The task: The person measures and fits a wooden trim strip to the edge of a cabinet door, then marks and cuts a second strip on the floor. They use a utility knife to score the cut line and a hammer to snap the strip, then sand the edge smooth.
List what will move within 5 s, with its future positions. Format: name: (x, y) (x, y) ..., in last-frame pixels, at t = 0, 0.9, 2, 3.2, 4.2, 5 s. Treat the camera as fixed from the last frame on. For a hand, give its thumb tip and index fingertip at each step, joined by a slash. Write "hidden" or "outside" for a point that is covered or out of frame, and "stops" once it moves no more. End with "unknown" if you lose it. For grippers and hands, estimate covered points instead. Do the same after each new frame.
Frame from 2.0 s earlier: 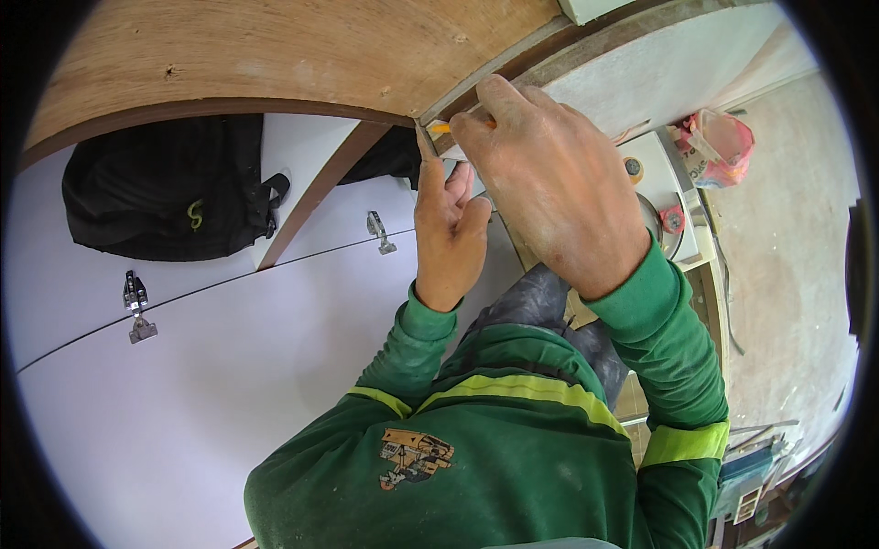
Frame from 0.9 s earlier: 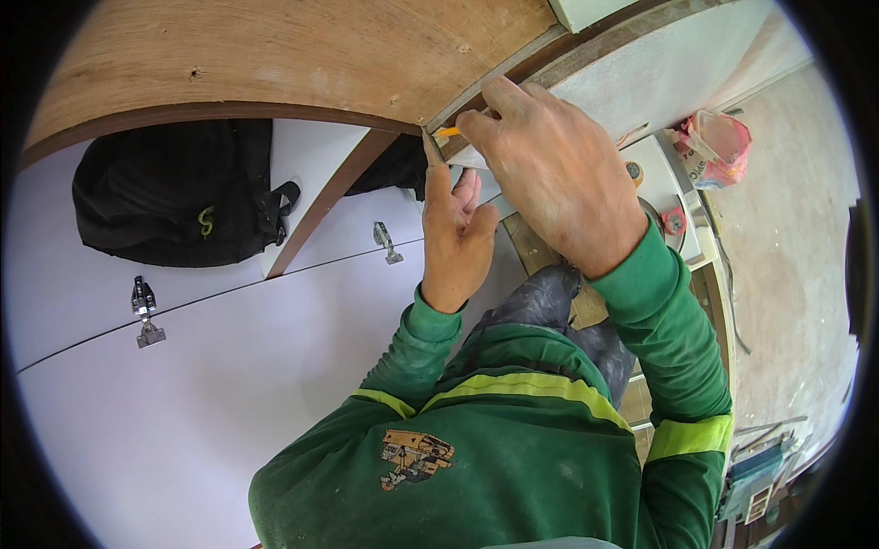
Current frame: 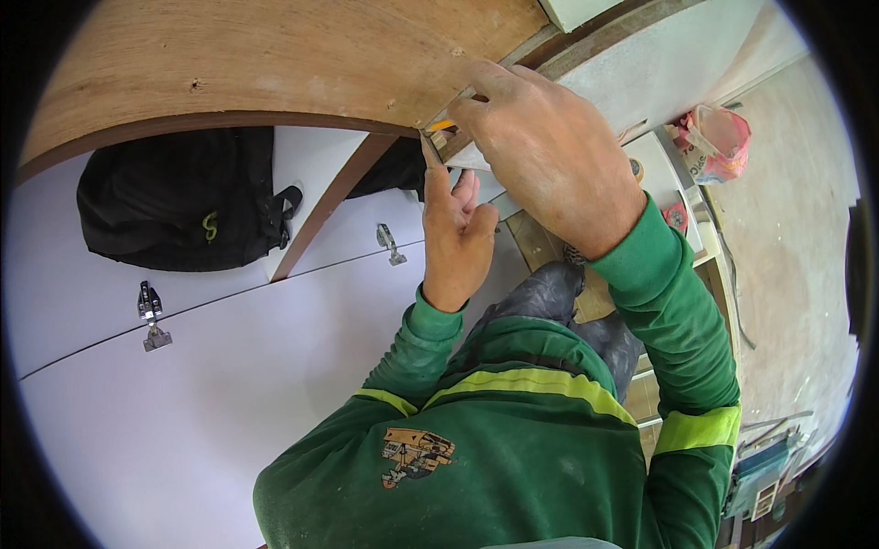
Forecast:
long grey laminate strip with stepped edge: (433, 152) (423, 161) (439, 150) (430, 174) (453, 179) (434, 349)
yellow pencil: (444, 125) (433, 147) (443, 138) (425, 169) (445, 167) (608, 301)
left hand: (487, 208)/(453, 142) (483, 215)/(435, 145) (487, 207)/(461, 139) (471, 212)/(416, 158) (458, 182)/(436, 147) (370, 294)/(362, 248)
right hand: (489, 157)/(490, 141) (494, 160)/(470, 139) (499, 167)/(487, 147) (476, 203)/(454, 173) (490, 187)/(477, 169) (603, 340)/(609, 318)

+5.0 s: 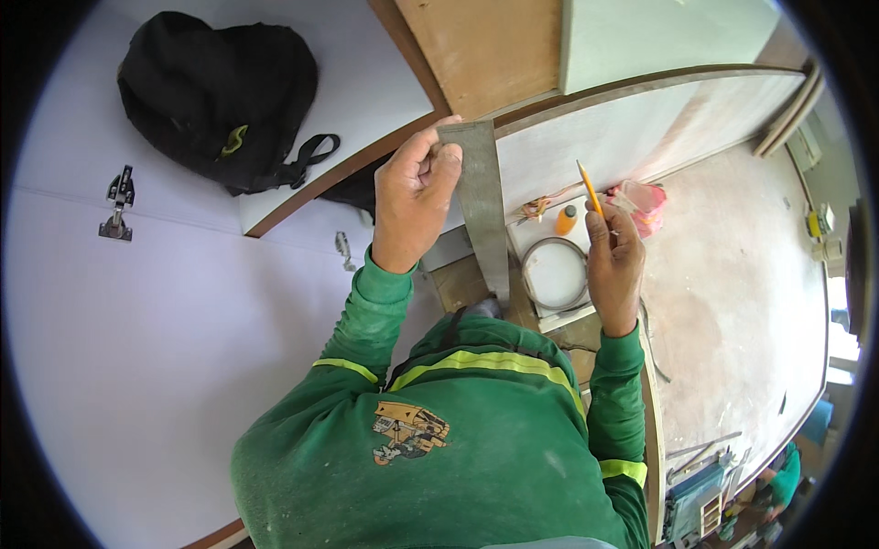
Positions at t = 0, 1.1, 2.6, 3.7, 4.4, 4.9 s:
long grey laminate strip with stepped edge: (483, 213) (605, 260) (558, 191) (796, 328) (834, 304) (765, 303)
yellow pencil: (592, 192) (678, 323) (610, 318) (666, 525) (706, 495) (697, 487)
left hand: (456, 151)/(457, 125) (597, 192)/(591, 181) (444, 59)/(454, 53) unknown
right hand: (594, 214)/(591, 213) (673, 337)/(663, 329) (599, 314)/(591, 322) (665, 520)/(660, 511) (703, 496)/(695, 499) (698, 483)/(687, 486)

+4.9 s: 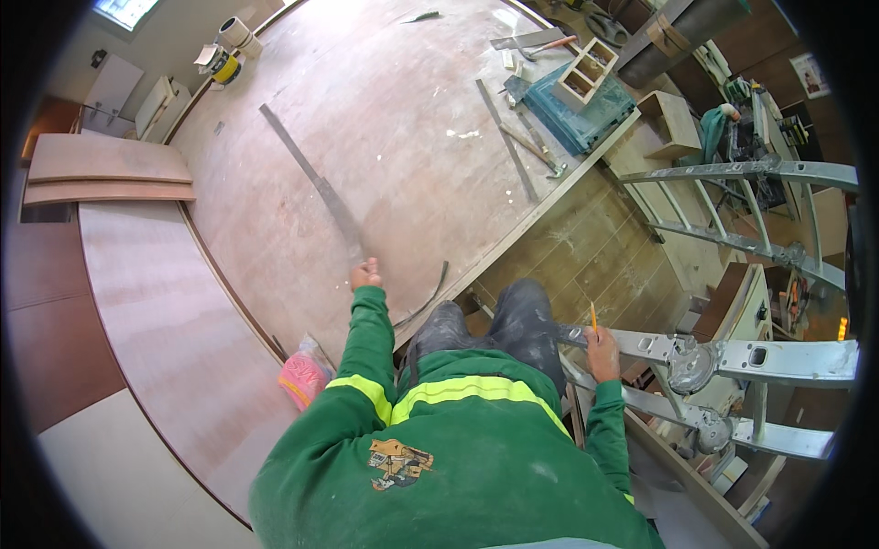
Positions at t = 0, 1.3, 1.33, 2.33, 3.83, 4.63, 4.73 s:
long grey laminate strip with stepped edge: (327, 196) (456, 115) (456, 115) (456, 115) (406, 93) (412, 93) (415, 90)
yellow pencil: (595, 323) (603, 267) (601, 269) (560, 237) (482, 166) stops
short narrow grey strip: (507, 140) (507, 140) (507, 140) (507, 140) (507, 140) (484, 111) (485, 107)
left hand: (374, 264)/(369, 266) (509, 195)/(497, 185) (510, 191)/(500, 179) (482, 168)/(490, 155) (446, 107)/(450, 98) stops
right hand: (589, 329)/(592, 335) (612, 251)/(602, 257) (609, 252)/(599, 258) (551, 224)/(549, 225) (481, 152)/(490, 153) (494, 142)/(504, 139) (500, 136)/(511, 134)

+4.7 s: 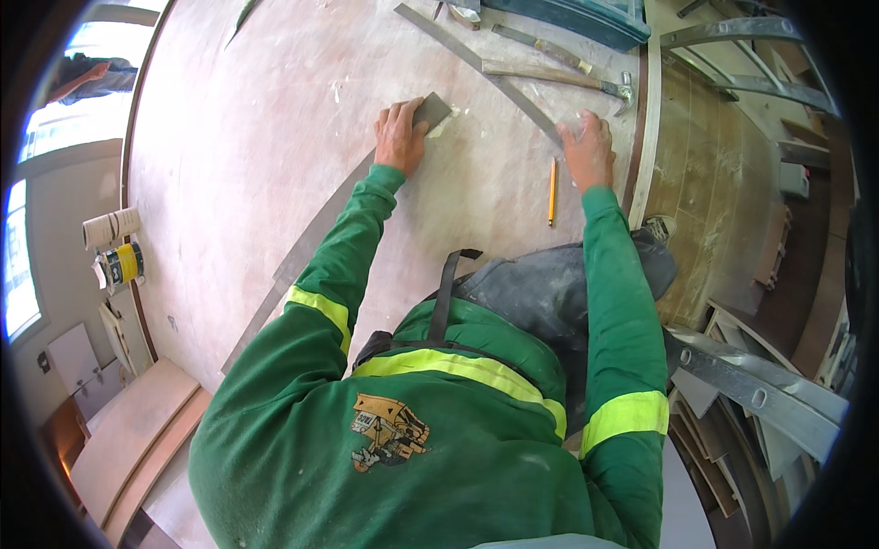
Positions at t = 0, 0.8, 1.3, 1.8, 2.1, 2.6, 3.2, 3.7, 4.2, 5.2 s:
long grey laminate strip with stepped edge: (323, 220) (289, 178) (341, 144) hidden hidden hidden hidden (319, 386) (290, 413) (179, 222)
short narrow grey strip: (483, 69) (503, 107) stops
claw hammer with pale wooden handle: (560, 77) (559, 100) (556, 89) stops
left hand: (424, 126)/(420, 100) (429, 122)/(415, 95) (434, 114)/(420, 86) (471, 129)/(458, 102) (483, 142)/(463, 115) (516, 152)/(500, 124) (462, 164)/(448, 138) (376, 256)/(347, 236) (335, 286)/(310, 273) (243, 127)/(221, 117)
right hand: (564, 129)/(579, 111) (531, 84)/(536, 67) (614, 74)/(625, 62) (656, 394)/(661, 391) (563, 452)/(551, 444) (514, 483)/(503, 482) (545, 490)/(539, 496) (590, 411)/(602, 401) (577, 358)/(593, 347) (438, 74)/(450, 43)

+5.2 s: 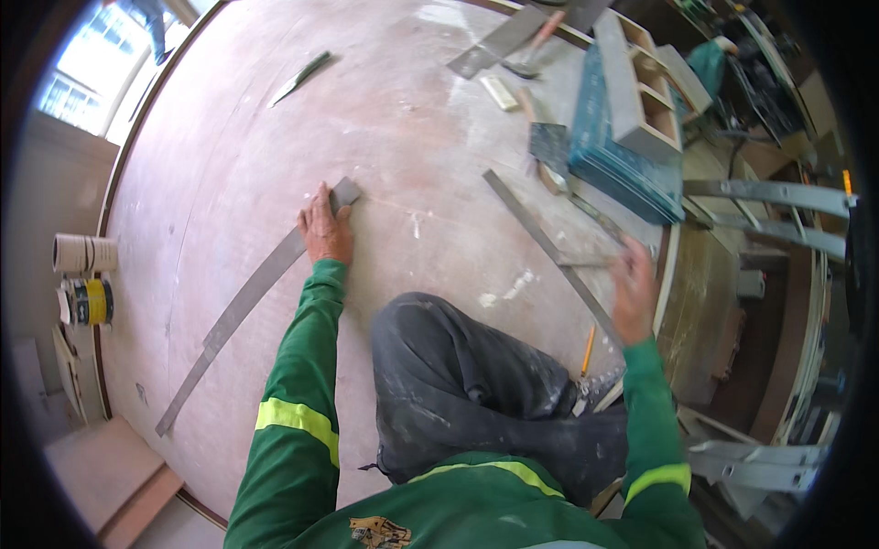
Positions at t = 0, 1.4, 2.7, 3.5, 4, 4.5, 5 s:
long grey laminate strip with stepped edge: (250, 295) (262, 273) (272, 299) stops
knife with wrapped handle: (302, 78) (463, 218) (516, 287) stops
small white block: (499, 93) (499, 93) (566, 273) (486, 214) (528, 221) (533, 223) (552, 237)
flat metal chisel: (597, 217) (597, 217) (597, 217) (605, 226) (581, 282) (570, 302) (574, 288)
left hand: (345, 207)/(324, 182) (359, 192)/(343, 170) (555, 269)/(544, 240) (510, 232)/(510, 226) (558, 268)/(573, 256) (563, 281)/(585, 277) (581, 303)/(604, 301)
right hand: (621, 270)/(630, 244) (482, 217)/(497, 210) (606, 320)/(623, 297) (619, 266)/(627, 250) (605, 341)/(618, 319) (594, 364)/(602, 344) (591, 330)/(601, 319)

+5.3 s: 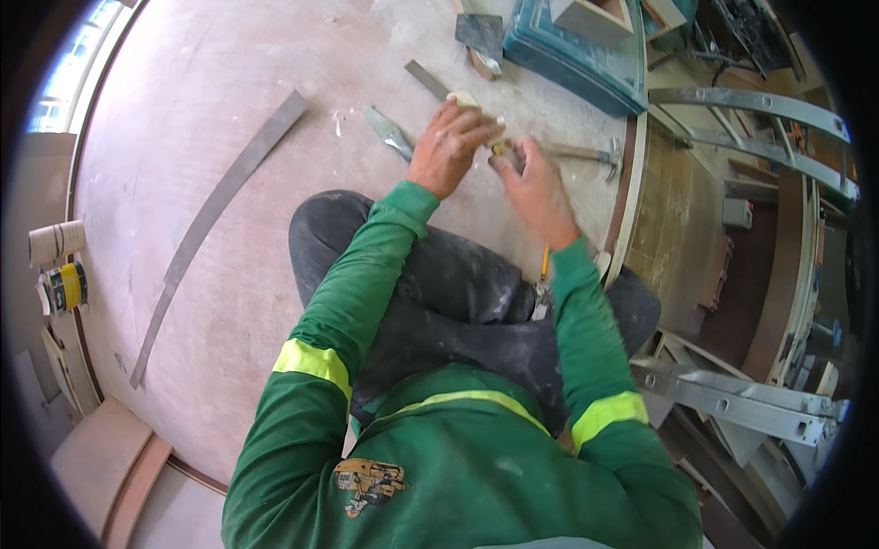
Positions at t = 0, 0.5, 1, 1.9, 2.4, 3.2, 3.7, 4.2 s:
yellow pencil: (544, 262) (544, 262) (544, 262) (558, 218) (573, 251) (596, 261) (606, 247) (598, 258)
knife with wrapped handle: (394, 139) (394, 139) (394, 139) (394, 139) (409, 143) (634, 288) (653, 274) (642, 291)
small white block: (470, 107) (557, 94) stops
flat metal chisel: (505, 151) (581, 106) (593, 128) stops
left hand: (474, 138)/(499, 123) (438, 98)/(449, 70) (352, 94)/(344, 66) (387, 139)/(384, 111) (391, 171)/(411, 147) (641, 530)/(647, 505) outside outside
right hand: (499, 159)/(514, 144) (576, 115)/(586, 101) (542, 158)/(554, 140) (551, 227)/(566, 221) (415, 163)/(429, 142) (598, 281)/(596, 283) (609, 271)/(606, 273) (605, 280)/(601, 282)

